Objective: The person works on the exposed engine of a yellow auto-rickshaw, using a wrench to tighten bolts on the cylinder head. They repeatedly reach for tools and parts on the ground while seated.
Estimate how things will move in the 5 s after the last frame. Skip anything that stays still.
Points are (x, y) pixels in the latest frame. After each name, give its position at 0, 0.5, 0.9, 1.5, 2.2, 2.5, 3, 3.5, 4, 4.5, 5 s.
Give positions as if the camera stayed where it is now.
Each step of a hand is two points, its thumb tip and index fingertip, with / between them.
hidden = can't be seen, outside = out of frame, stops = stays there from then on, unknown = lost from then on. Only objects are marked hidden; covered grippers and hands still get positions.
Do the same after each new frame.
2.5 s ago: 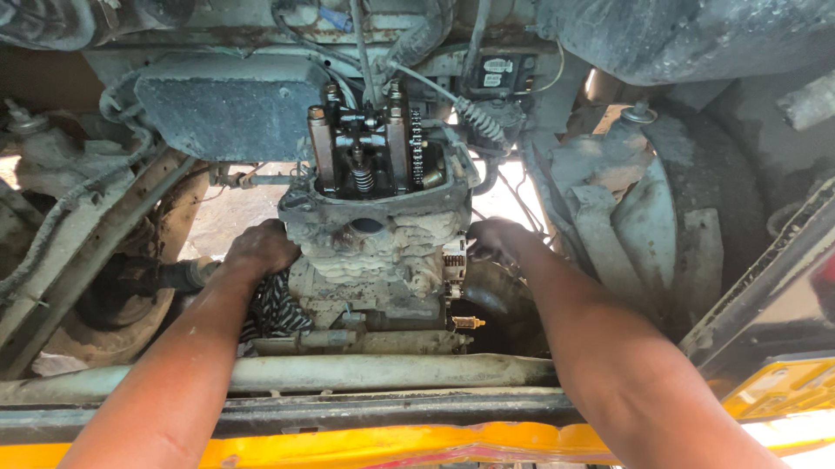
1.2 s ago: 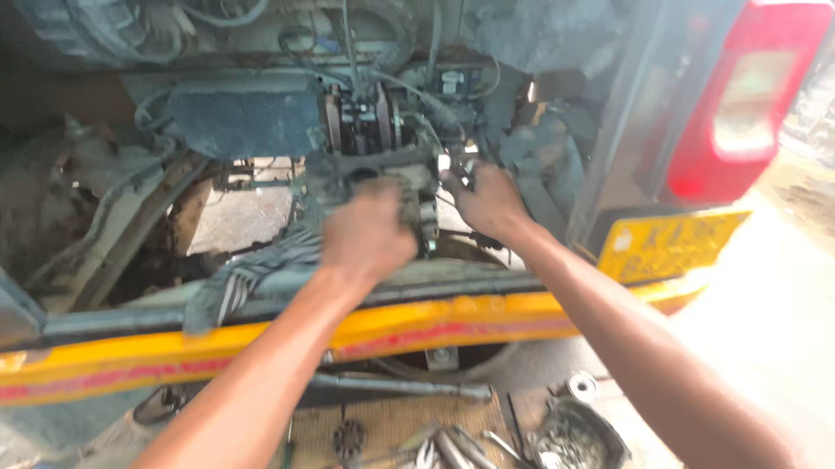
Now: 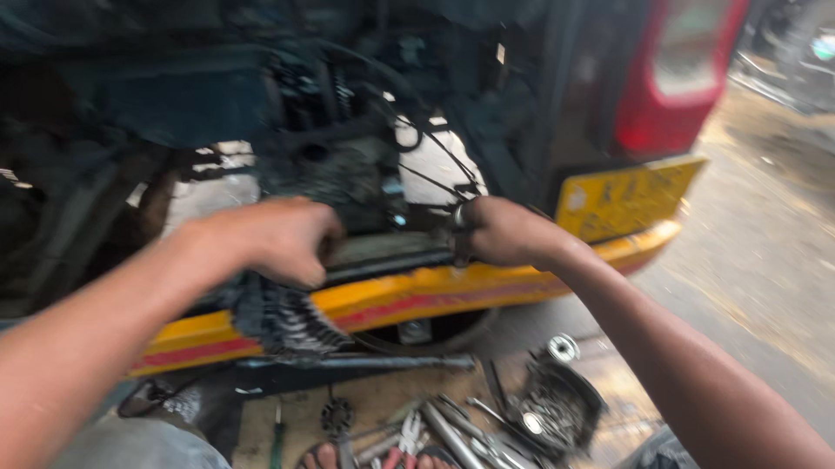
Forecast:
black-and-white striped rag: (280, 317) (215, 256) (243, 258) (244, 260) (247, 262) (244, 263) (251, 270) (254, 270) (256, 267) (239, 268) (240, 270)
metal wrench: (461, 232) (432, 223) (419, 219) (411, 221) (409, 227) (408, 225) (410, 224) (413, 234) (420, 223) (414, 219) (411, 209)
left hand: (300, 271)/(313, 259) (243, 211)/(226, 207) (261, 213)/(249, 209) (261, 213)/(242, 209) (261, 215)/(248, 216) (264, 213)/(248, 215) (269, 214)/(252, 231) (265, 222)/(256, 232) (268, 222)/(263, 227) (253, 224)/(238, 223) (256, 225)/(240, 223)
right hand: (463, 243)/(464, 239) (420, 205)/(422, 214) (410, 223)/(414, 225) (404, 205)/(401, 206) (407, 218)/(404, 227) (402, 220)/(405, 222) (409, 225)/(409, 231) (413, 240)/(417, 247) (435, 239)/(435, 236) (404, 213)/(409, 217) (402, 205)/(406, 207)

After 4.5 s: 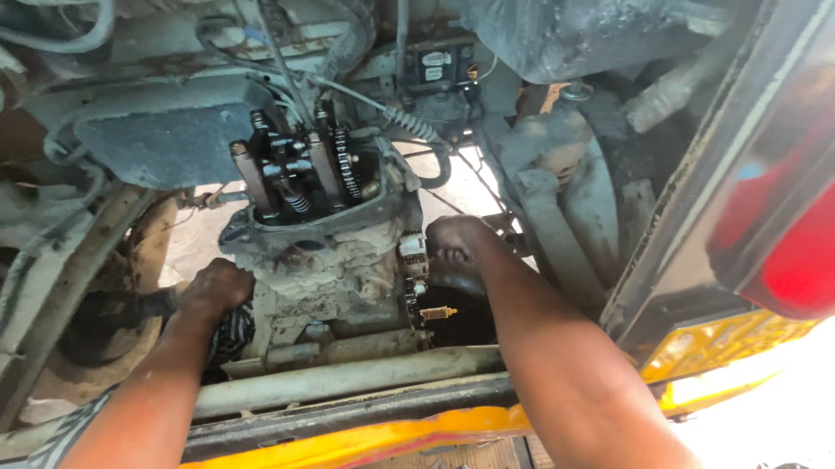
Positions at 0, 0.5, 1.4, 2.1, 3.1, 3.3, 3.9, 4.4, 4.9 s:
metal wrench: (441, 254) (436, 244) (439, 269) (448, 252) (437, 267) (439, 268) (436, 266) (451, 200) (441, 214)
left hand: (246, 274)/(231, 269) (250, 275)/(232, 270) (263, 271)/(255, 272) (260, 269)/(252, 271) (261, 269)/(253, 271) (258, 270)/(252, 273) (260, 275)/(252, 276) (252, 279)/(238, 276) (246, 284)/(231, 278)
right hand: (427, 245)/(434, 252) (426, 237)/(430, 242) (440, 287)/(437, 290) (440, 244)/(444, 257) (436, 255)/(432, 265) (433, 259)/(434, 263) (440, 258)/(440, 266) (459, 190)/(444, 206) (429, 223)/(433, 236)

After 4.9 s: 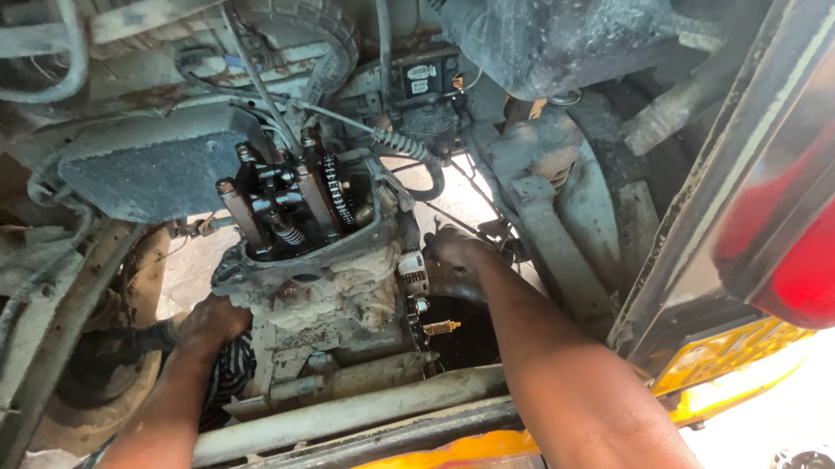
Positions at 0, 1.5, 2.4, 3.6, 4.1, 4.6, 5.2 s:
black-and-white striped rag: (231, 369) (224, 372) (215, 382) (227, 366) (235, 346) (236, 335) (233, 343)
metal wrench: (437, 228) (423, 243) hidden (422, 211) (426, 215) (425, 208) (422, 207)
left hand: (242, 311)/(227, 306) (243, 307)/(243, 296) (227, 328)/(226, 330) (250, 309)/(256, 321) (253, 281)/(256, 289) (234, 294)/(258, 310) (245, 292)/(241, 294)
right hand: (426, 238)/(430, 251) (431, 236)/(441, 232) (429, 225)/(438, 217) (433, 217)/(444, 221) (438, 216)/(451, 217) (431, 214)/(444, 215) (423, 206)/(443, 208)

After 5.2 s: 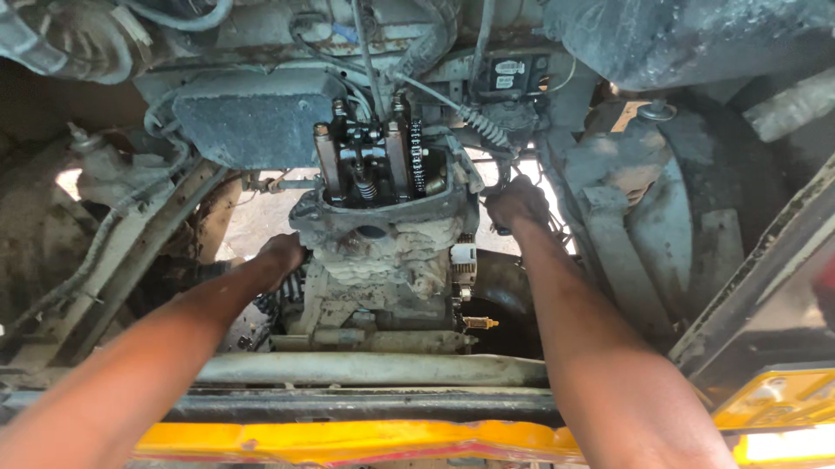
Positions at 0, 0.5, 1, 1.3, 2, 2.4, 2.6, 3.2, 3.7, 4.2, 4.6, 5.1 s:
black-and-white striped rag: (282, 292) (264, 291) (269, 292) (250, 294) (260, 314) (269, 311) (268, 312) (276, 312) (277, 310) (282, 311) (279, 321) (285, 315)
metal wrench: (485, 194) (487, 195) hidden hidden hidden hidden hidden hidden (492, 248) (485, 264) hidden hidden
left hand: (301, 247)/(296, 249) (281, 264)/(284, 257) (305, 247)/(303, 247) (278, 251)/(276, 259) (271, 282)/(275, 275) (285, 281)/(288, 272) (290, 276)/(289, 268) (302, 254)/(293, 253) (310, 243)/(303, 250) (310, 253)/(302, 253) (309, 265)/(299, 262) (310, 266)/(299, 258)
right hand: (487, 193)/(507, 199) (492, 200)/(501, 204) (494, 189)/(502, 193) (496, 193)/(504, 189) (477, 206)/(484, 207) (481, 203)/(492, 212) (480, 218)/(487, 210) (485, 195)/(488, 199) (494, 232)/(494, 233) (485, 289)/(481, 288) (494, 265)/(492, 260) (480, 188)/(480, 182)

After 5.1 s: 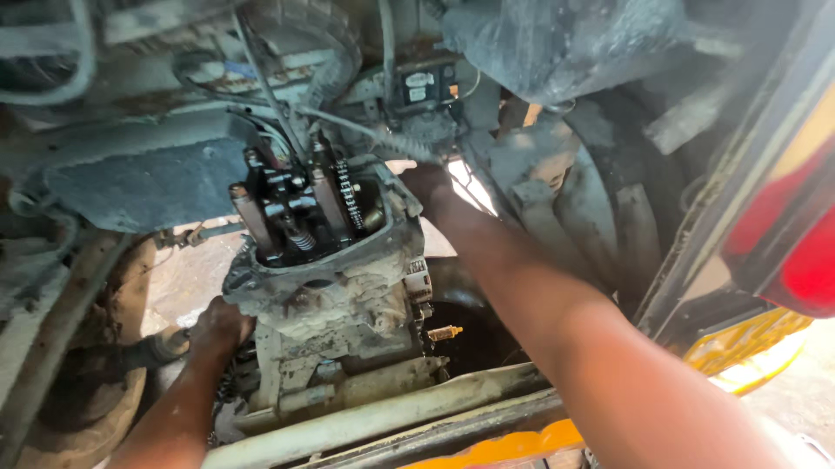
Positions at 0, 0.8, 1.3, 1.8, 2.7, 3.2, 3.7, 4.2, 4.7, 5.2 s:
black-and-white striped rag: (231, 380) (208, 388) (207, 392) (211, 387) (217, 395) (213, 389) (209, 385) (207, 387) (213, 392) (221, 395)
metal wrench: hidden (422, 262) (420, 258) (431, 274) (427, 270) (425, 268) (424, 261) (421, 256) (429, 268) (435, 274)
left hand: (247, 320)/(233, 314) (227, 310)/(211, 309) (228, 314)/(215, 311) (232, 316)/(223, 310) (244, 320)/(229, 314) (235, 315)/(215, 307) (231, 315)/(223, 308) (226, 320)/(224, 313) (234, 316)/(231, 311) (247, 319)/(230, 315)
right hand: (409, 203)/(408, 197) (419, 251)/(424, 261) (419, 244)/(421, 254) (428, 265)/(428, 276) (409, 213)/(409, 206) (435, 271)/(441, 278) (422, 257)/(425, 264) (418, 248)/(419, 254) (427, 249)/(425, 267) (443, 287)/(443, 284)

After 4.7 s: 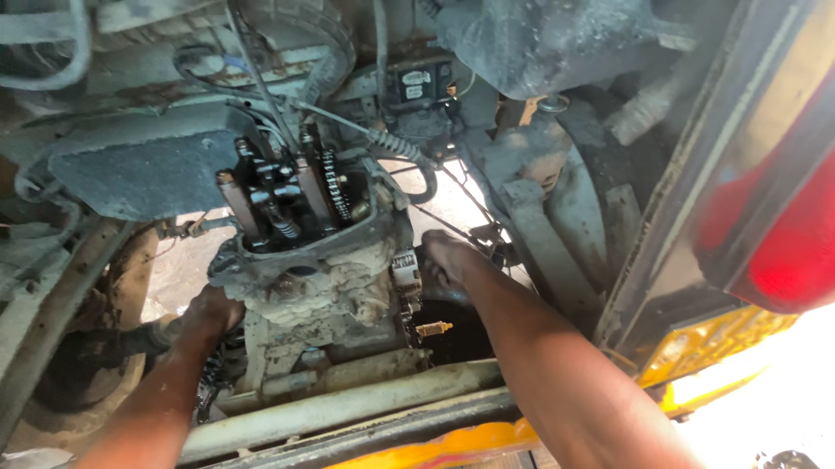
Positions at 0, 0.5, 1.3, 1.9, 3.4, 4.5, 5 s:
left hand: (236, 299)/(233, 294) (248, 302)/(233, 298) (243, 308)/(225, 299) (228, 311)/(213, 304) (235, 306)/(231, 301) (250, 306)/(241, 291) (246, 297)/(239, 295)
right hand: (426, 241)/(423, 259) (440, 279)/(440, 277) (430, 234)/(429, 230) (425, 238)/(429, 256) (421, 244)/(426, 248) (433, 251)/(432, 251) (430, 224)/(431, 221)

